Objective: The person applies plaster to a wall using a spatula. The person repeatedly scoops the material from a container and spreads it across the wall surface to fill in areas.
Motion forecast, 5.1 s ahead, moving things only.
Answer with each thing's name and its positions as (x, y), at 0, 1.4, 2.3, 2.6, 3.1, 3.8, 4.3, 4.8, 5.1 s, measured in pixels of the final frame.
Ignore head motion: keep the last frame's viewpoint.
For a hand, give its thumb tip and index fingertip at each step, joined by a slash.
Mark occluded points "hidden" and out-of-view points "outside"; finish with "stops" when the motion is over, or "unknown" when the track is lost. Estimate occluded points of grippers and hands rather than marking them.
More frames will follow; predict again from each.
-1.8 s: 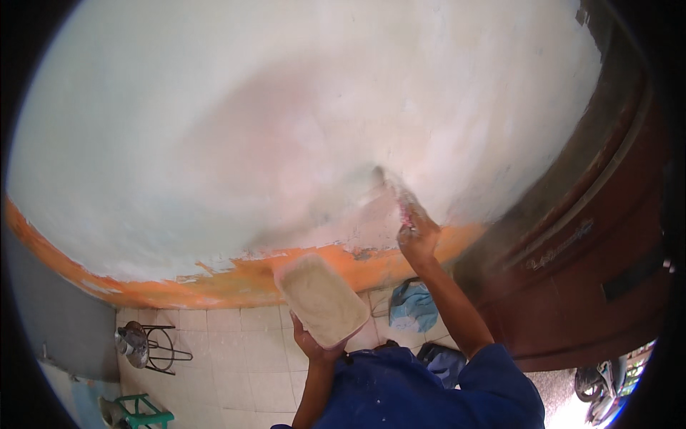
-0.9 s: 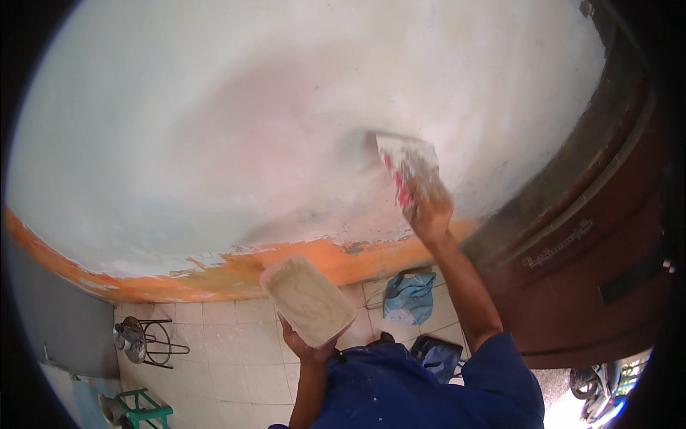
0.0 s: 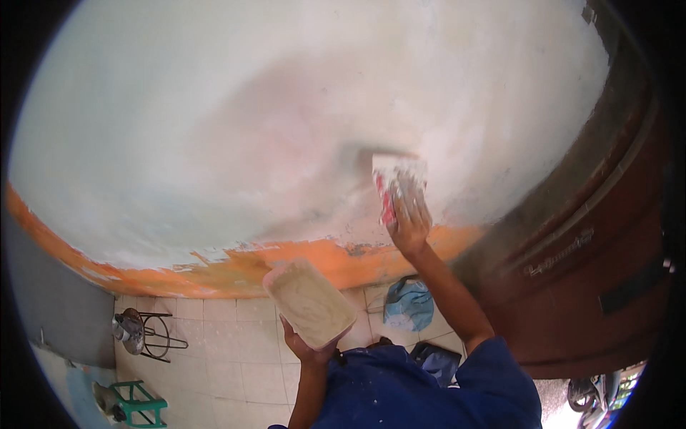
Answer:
red plastic spatula: (399, 184) (378, 218) (378, 233) (400, 192) (377, 222) (410, 190) (420, 95) (397, 170) (424, 73)
pink rectangular plaster container: (311, 305) (311, 304) (305, 302) (309, 305) (307, 309) (295, 308) (292, 289) (304, 290) (306, 293)
left hand: (286, 314)/(307, 292) (287, 315)/(305, 294) (314, 316)/(300, 298) (318, 319)/(306, 296) (309, 324)/(300, 301) (312, 321)/(291, 303) (304, 302)/(291, 285) (313, 304)/(298, 283) (313, 309)/(304, 287)
right hand: (394, 211)/(388, 192) (378, 236)/(372, 221) (379, 251)/(371, 237) (397, 215)/(396, 201) (375, 238)/(371, 224) (411, 207)/(409, 190) (425, 121)/(418, 93) (416, 194)/(398, 168) (443, 108)/(430, 76)

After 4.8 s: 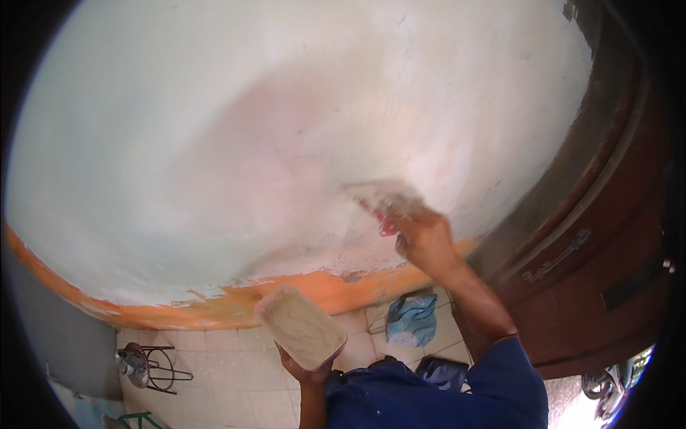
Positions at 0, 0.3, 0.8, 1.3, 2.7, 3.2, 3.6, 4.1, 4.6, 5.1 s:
red plastic spatula: (384, 204) (404, 103) (414, 141) (378, 205) (390, 155) (447, 80) (407, 85) outside (396, 126) (404, 64)
pink rectangular plaster container: (301, 327) (303, 330) (301, 340) (305, 338) (316, 339) (312, 337) (313, 331) (325, 325) (327, 332) (323, 331)
left hand: (311, 343)/(296, 319) (311, 347)/(301, 323) (305, 357)/(299, 332) (329, 355)/(299, 332) (328, 357)/(313, 329) (316, 357)/(307, 326) (343, 347)/(310, 322) (316, 336)/(318, 315) (333, 354)/(318, 320) (339, 352)/(316, 321)
right hand: (405, 226)/(384, 203) (426, 138)/(410, 107) (421, 170)/(410, 143) (386, 232)/(373, 213) (398, 184)/(381, 159) (451, 91)/(436, 66) (411, 124)/(396, 88) (487, 13)/outside (432, 138)/(408, 107) (405, 105)/(392, 68)

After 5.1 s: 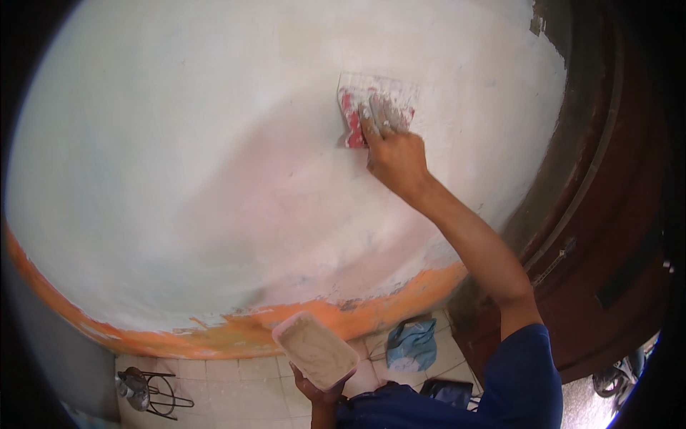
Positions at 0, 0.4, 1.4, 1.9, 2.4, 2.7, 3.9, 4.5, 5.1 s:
red plastic spatula: (375, 107) (382, 134) (387, 68) (385, 117) (394, 3) (394, 55) outside (437, 6) (423, 137)
pink rectangular plaster container: (316, 350) (319, 351) (322, 357) (322, 355) (321, 352) (322, 361) (315, 366) (320, 367) (338, 356)
left hand: (331, 367)/(310, 342) (324, 364)/(315, 342) (302, 371)/(314, 345) (328, 372)/(316, 347) (323, 370)/(317, 346) (315, 378)/(317, 350) (312, 388)/(309, 358) (363, 382)/(315, 359) (337, 375)/(332, 348)
right hand: (379, 144)/(365, 112) (402, 141)/(385, 128) (392, 109)/(388, 89) (407, 121)/(397, 112) outside (424, 56)/(411, 35) (424, 4)/outside (447, 4)/outside (432, 171)/(429, 161)

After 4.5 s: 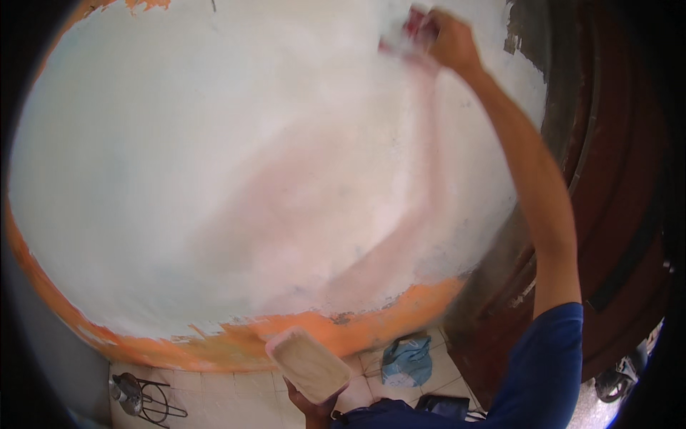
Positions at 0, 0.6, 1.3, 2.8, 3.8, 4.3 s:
red plastic spatula: (412, 39) (403, 158) (409, 177) (402, 221) (415, 130) (417, 209)
pink rectangular plaster container: (309, 366) (326, 357) (338, 350) (343, 352) (328, 367) (335, 370)
left hand: (348, 380)/(305, 360) (323, 370)/(321, 351) (346, 364)/(331, 349) (374, 361)/(345, 351) (345, 385)/(324, 366) (338, 381)/(328, 364)
right hand: (421, 37)/(422, 28) (412, 188)/(408, 179) (422, 178)/(417, 165) (409, 239)/(409, 234) (433, 165)/(426, 147) (438, 224)/(424, 211)

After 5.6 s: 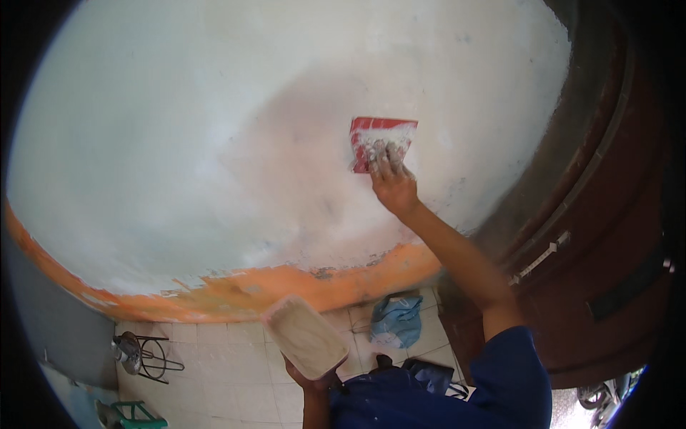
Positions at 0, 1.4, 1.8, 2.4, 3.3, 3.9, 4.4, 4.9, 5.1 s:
red plastic spatula: (382, 142) (394, 84) (383, 180) (396, 167) (341, 325) (331, 322) (365, 315) (362, 322) (359, 322)
pink rectangular plaster container: (305, 338) (314, 334) (314, 329) (317, 337) (343, 332) (344, 335) (348, 336) stops
left hand: (331, 353)/(307, 334) (311, 349)/(312, 328) (315, 345)/(312, 324) (302, 348)/(314, 327) (306, 338)/(326, 318) (306, 339)/(325, 320) (308, 340)/(331, 319) (315, 341)/(337, 323) unknown
right hand: (380, 170)/(377, 161) (410, 114)/(396, 96) (387, 206)/(379, 195) (402, 192)/(396, 183) (350, 321)/(354, 316) (332, 320)/(337, 315) (373, 309)/(377, 308) (370, 331)/(370, 321) (366, 329)/(368, 322)

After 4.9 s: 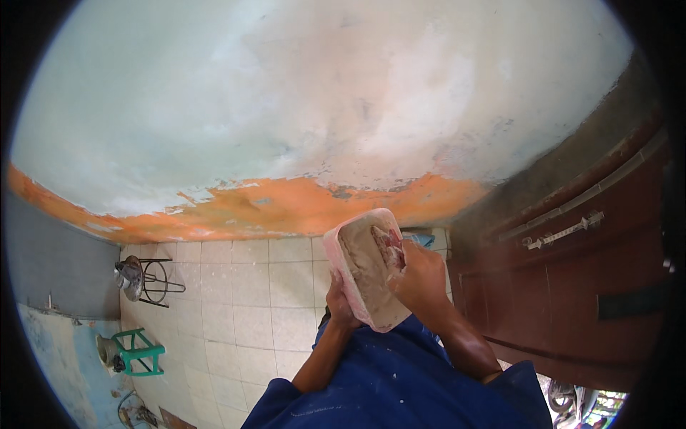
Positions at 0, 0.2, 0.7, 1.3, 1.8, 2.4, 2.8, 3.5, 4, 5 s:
red plastic spatula: (390, 252) (386, 251) (392, 260) (384, 267) (400, 269) (387, 276) (369, 283) (402, 272) (428, 245) (450, 209)
pink rectangular plaster container: (369, 269) (366, 270) (359, 273) (363, 274) (361, 274) (361, 277) (367, 281) (372, 276) (386, 253) (400, 228)
right hand: (397, 265)/(400, 252) (393, 261)/(396, 253) (397, 269)/(399, 257) (387, 273)/(388, 258) (407, 273)/(412, 270) (393, 279)/(396, 276) (376, 286)/(379, 280) (416, 262)/(412, 262) (436, 257)/(438, 242) (464, 226)/(458, 202)

